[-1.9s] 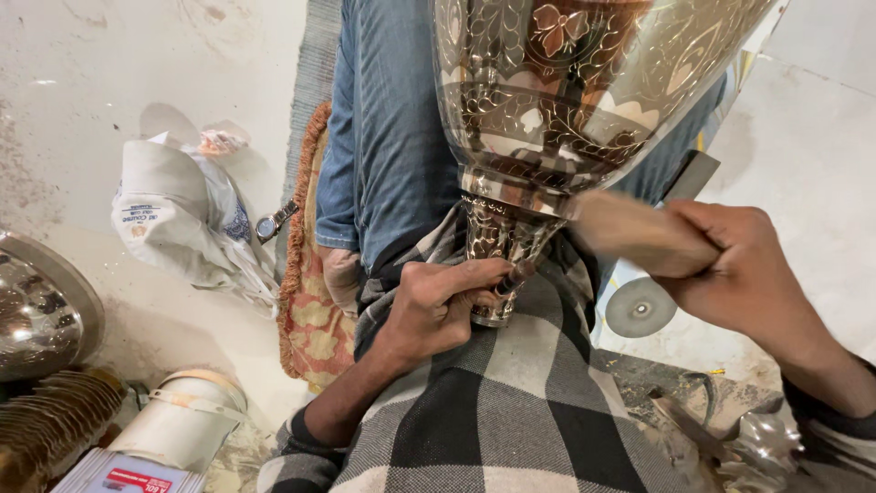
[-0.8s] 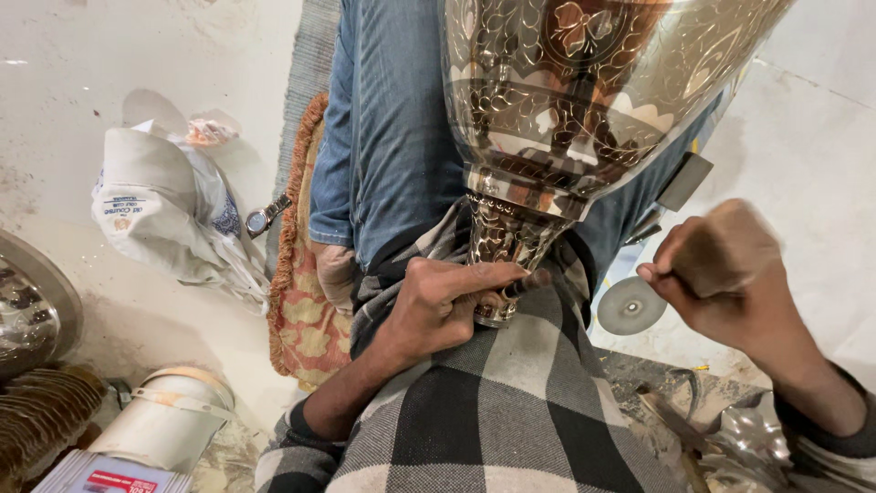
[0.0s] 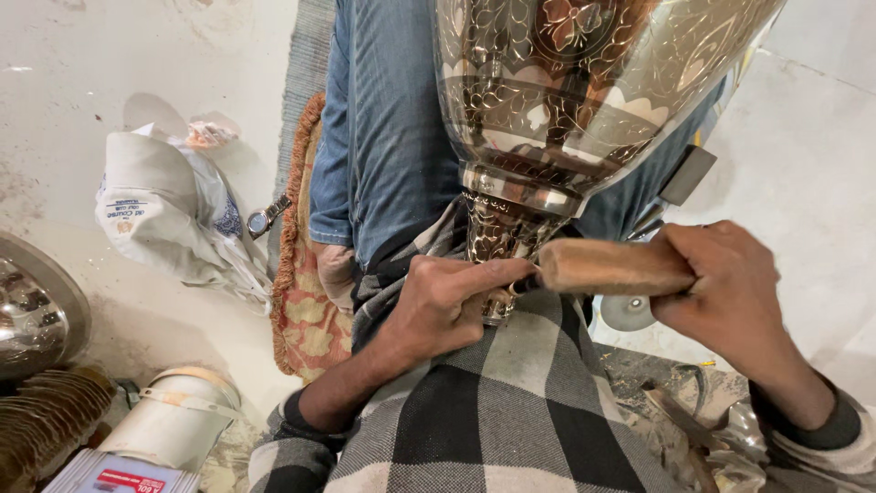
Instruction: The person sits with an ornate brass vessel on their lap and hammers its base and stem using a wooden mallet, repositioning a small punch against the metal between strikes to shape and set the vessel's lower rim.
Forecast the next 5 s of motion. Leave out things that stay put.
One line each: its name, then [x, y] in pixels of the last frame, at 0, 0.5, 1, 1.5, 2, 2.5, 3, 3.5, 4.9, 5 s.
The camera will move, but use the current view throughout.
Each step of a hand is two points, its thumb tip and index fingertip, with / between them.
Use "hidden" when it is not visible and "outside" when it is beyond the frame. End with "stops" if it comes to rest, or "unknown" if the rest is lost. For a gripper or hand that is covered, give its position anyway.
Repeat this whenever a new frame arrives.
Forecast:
wooden mallet stick: [623, 267] [730, 202] [553, 210] [543, 235] [541, 231] [564, 182] [569, 243] [558, 254] [726, 246] [726, 278]
small metal punch: [524, 283] [489, 253] [496, 269] [497, 267] [498, 265] [499, 264] hidden hidden [573, 289] [577, 303]
ornate engraved brass vessel: [561, 93] [561, 99] [562, 95] [563, 89] [566, 77] [572, 76] [568, 81] [567, 82] [557, 111] [555, 116]
left hand: [478, 291]/[529, 260] [489, 286]/[491, 238] [461, 281]/[490, 254] [462, 279]/[490, 260] [470, 282]/[486, 259] [472, 282]/[492, 259] [461, 280]/[487, 261] [467, 281]/[496, 265] [529, 295]/[582, 268] [515, 299]/[583, 284]
right hand: [658, 287]/[656, 259] [634, 254]/[656, 246] [583, 288]/[576, 241] [612, 270]/[595, 219] [618, 272]/[590, 240] [588, 276]/[564, 229] [663, 287]/[656, 257] [637, 300]/[625, 258] [603, 299]/[613, 281] [604, 295]/[622, 284]

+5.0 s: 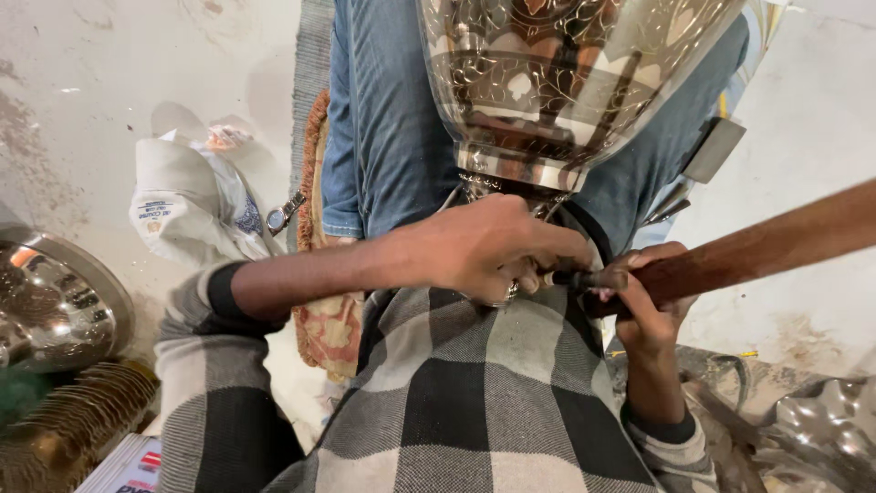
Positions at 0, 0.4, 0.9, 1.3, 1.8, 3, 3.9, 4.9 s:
wooden mallet stick: [753, 249] [657, 314] [611, 367] [614, 384] [632, 365] [631, 365] [647, 388] [671, 295]
small metal punch: [582, 279] [565, 327] [556, 340] [555, 341] [553, 339] [553, 330] [551, 328] [559, 284]
ornate engraved brass vessel: [547, 82] [543, 85] [544, 84] [547, 82] [549, 77] [560, 68] [561, 61] [568, 49]
left hand: [517, 278]/[588, 260] [529, 292]/[558, 315] [524, 310]/[559, 332] [523, 307]/[555, 332] [520, 303]/[549, 325] [520, 292]/[549, 320] [517, 289]/[546, 313] [498, 263]/[552, 266]
right hand: [618, 274]/[637, 261] [601, 284]/[618, 281] [614, 310]/[629, 307] [621, 308]/[631, 320] [617, 307]/[625, 314] [626, 312]/[634, 316] [616, 321]/[633, 322] [664, 291]/[680, 288]

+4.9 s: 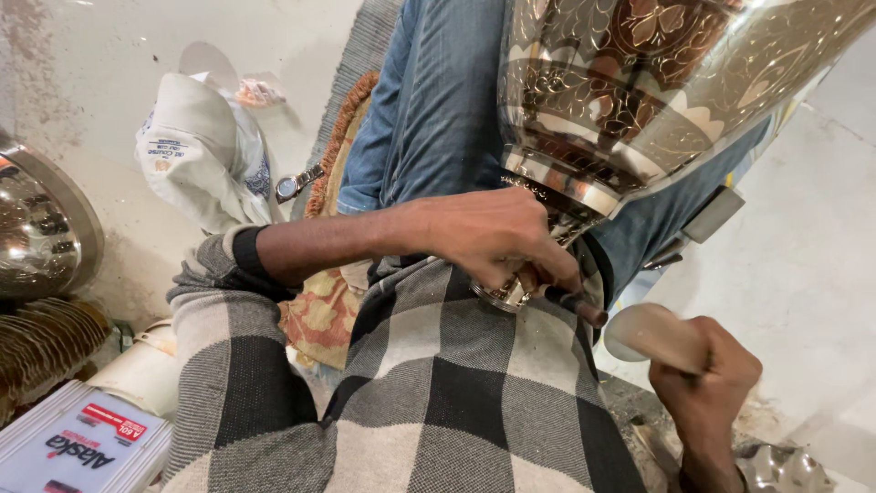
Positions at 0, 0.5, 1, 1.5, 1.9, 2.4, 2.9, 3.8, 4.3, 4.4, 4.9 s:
wooden mallet stick: [660, 337] [767, 357] [656, 306] [720, 310] [731, 307] [691, 181] [600, 240] [585, 348] [575, 357] [598, 381] [569, 348]
small metal punch: [575, 304] [569, 295] [554, 282] [546, 275] [542, 272] [504, 230] [518, 266] [570, 328] stops
ornate engraved brass vessel: [632, 93] [636, 84] [632, 84] [635, 78] [635, 79] [622, 105] [607, 135] [583, 139] [589, 135] stops
left hand: [520, 273]/[572, 286] [513, 264]/[566, 277] [510, 257]/[559, 263] [510, 260]/[551, 259] [498, 255]/[541, 256] [523, 267]/[524, 224] [524, 265]/[538, 247] [549, 295]/[589, 321] [541, 302]/[580, 322] stops
right hand: [654, 332]/[669, 332] [657, 324]/[677, 319] [672, 318]/[691, 301] [676, 311]/[698, 296] [688, 319]/[707, 287] [631, 263]/[659, 228] [636, 303]/[659, 233] [568, 344]/[586, 339] [565, 351]/[581, 347] [573, 346]/[583, 348] [562, 364]/[571, 355]

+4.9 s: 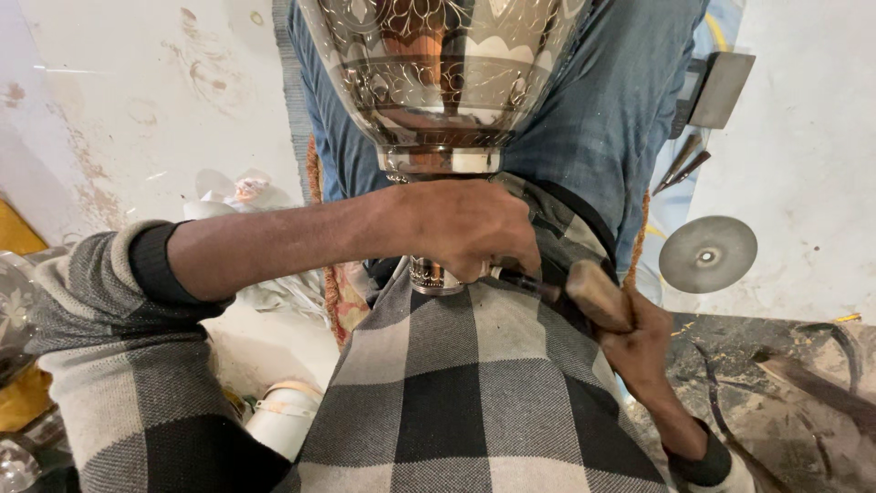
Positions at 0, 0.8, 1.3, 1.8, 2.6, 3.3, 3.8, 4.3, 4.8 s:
wooden mallet stick: [600, 297] [602, 292] [621, 290] [621, 279] [658, 269] [665, 271] [602, 259] [623, 252] [623, 122]
small metal punch: [524, 283] [521, 271] [519, 261] [514, 260] [506, 257] [505, 259] [504, 256] [493, 248] [387, 202]
ornate engraved brass vessel: [443, 79] [442, 82] [444, 83] [442, 84] [445, 80] [447, 82] [449, 81] [449, 70] [438, 56]
left hand: [487, 264]/[541, 268] [477, 257]/[536, 264] [461, 255]/[515, 243] [455, 258]/[519, 240] [447, 257]/[510, 237] [439, 261]/[497, 238] [437, 261]/[490, 235] [430, 262]/[484, 226] [418, 227]/[403, 195]
right hand: [598, 316]/[604, 303] [598, 310]/[604, 297] [599, 303]/[606, 293] [601, 298]/[611, 284] [602, 288]/[613, 273] [610, 281]/[627, 273] [600, 280]/[614, 263] [603, 270]/[618, 248] [532, 243]/[547, 204]

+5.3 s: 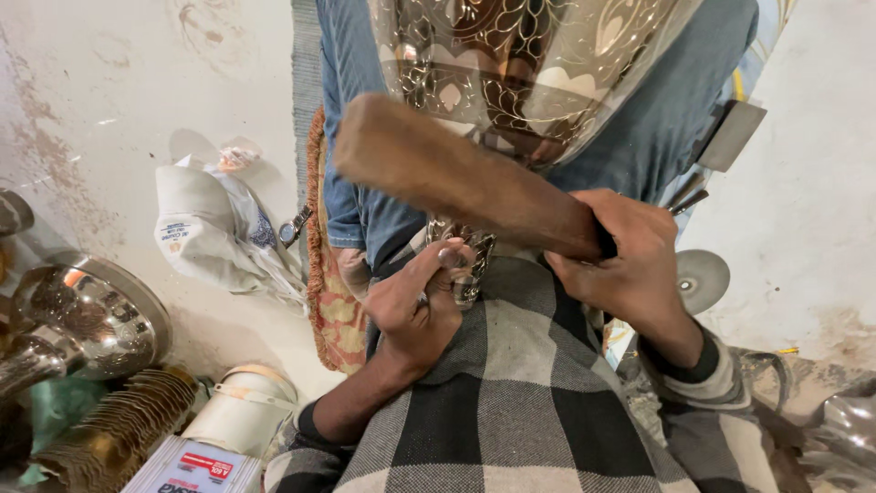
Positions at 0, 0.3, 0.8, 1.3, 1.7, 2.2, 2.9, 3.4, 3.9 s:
wooden mallet stick: [472, 181] [436, 235] [419, 245] [361, 207] [376, 211] [353, 214] [440, 238] [436, 244] [367, 229]
ornate engraved brass vessel: [506, 75] [502, 91] stops
left hand: [448, 250]/[451, 236] [433, 266]/[434, 269] [444, 256]/[449, 252] [438, 261]/[442, 259] [430, 266]/[436, 267] [431, 270]/[440, 253] [433, 272]/[444, 267] [428, 273]/[437, 280] [434, 271]/[443, 267]
right hand: [552, 249]/[570, 209] [602, 259]/[586, 217] [580, 253]/[576, 204] [594, 238]/[579, 190] [593, 245]/[588, 193] [564, 217]/[566, 179] [575, 243]/[590, 212] [586, 241]/[596, 215] [572, 241]/[577, 211]

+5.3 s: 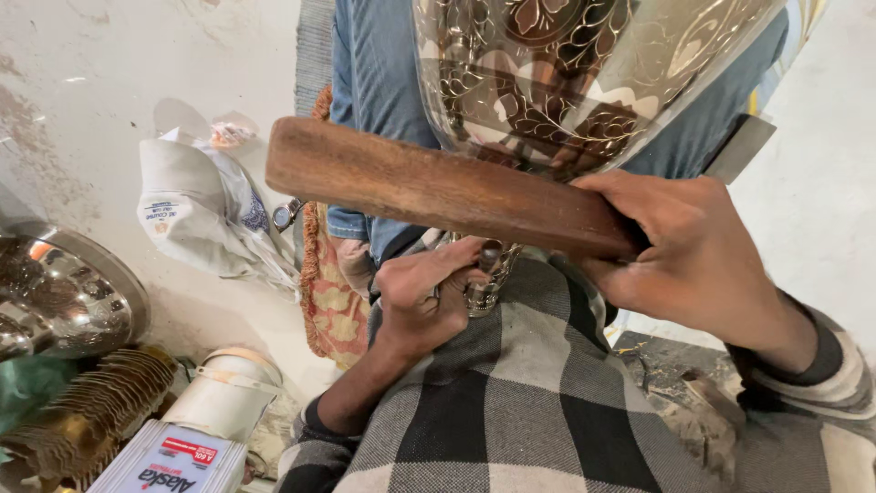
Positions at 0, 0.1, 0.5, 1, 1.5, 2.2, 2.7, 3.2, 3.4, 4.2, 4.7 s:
wooden mallet stick: [458, 192] [457, 199] [438, 195] [468, 152] [475, 135] [460, 203] [560, 94] [478, 145] [474, 201] [474, 208] [462, 141]
small metal punch: [489, 253] [488, 253] [494, 257] [496, 253] [500, 251] [500, 249] [501, 248] [501, 249] [495, 256] [493, 265] [491, 235]
ornate engraved brass vessel: [554, 79] [553, 80] [560, 75] [572, 63] [577, 61] [566, 64] [609, 53] [574, 62] [565, 60] [562, 66] [569, 56]
left hand: [476, 257]/[479, 236] [475, 257]/[478, 236] [470, 259]/[480, 251] [465, 261]/[481, 245] [458, 266]/[480, 250] [458, 260]/[491, 231] [459, 269]/[489, 227] [459, 268]/[488, 232] [457, 271]/[486, 250] [450, 271]/[489, 250] [452, 256]/[475, 223]
right hand: [599, 269]/[575, 199] [597, 267]/[572, 195] [621, 249]/[606, 202] [625, 263]/[611, 215] [613, 263]/[603, 220] [602, 237]/[594, 192] [614, 231]/[613, 195] [619, 256]/[609, 217] [620, 247]/[608, 201] [632, 268]/[627, 215] [572, 256]/[573, 195]

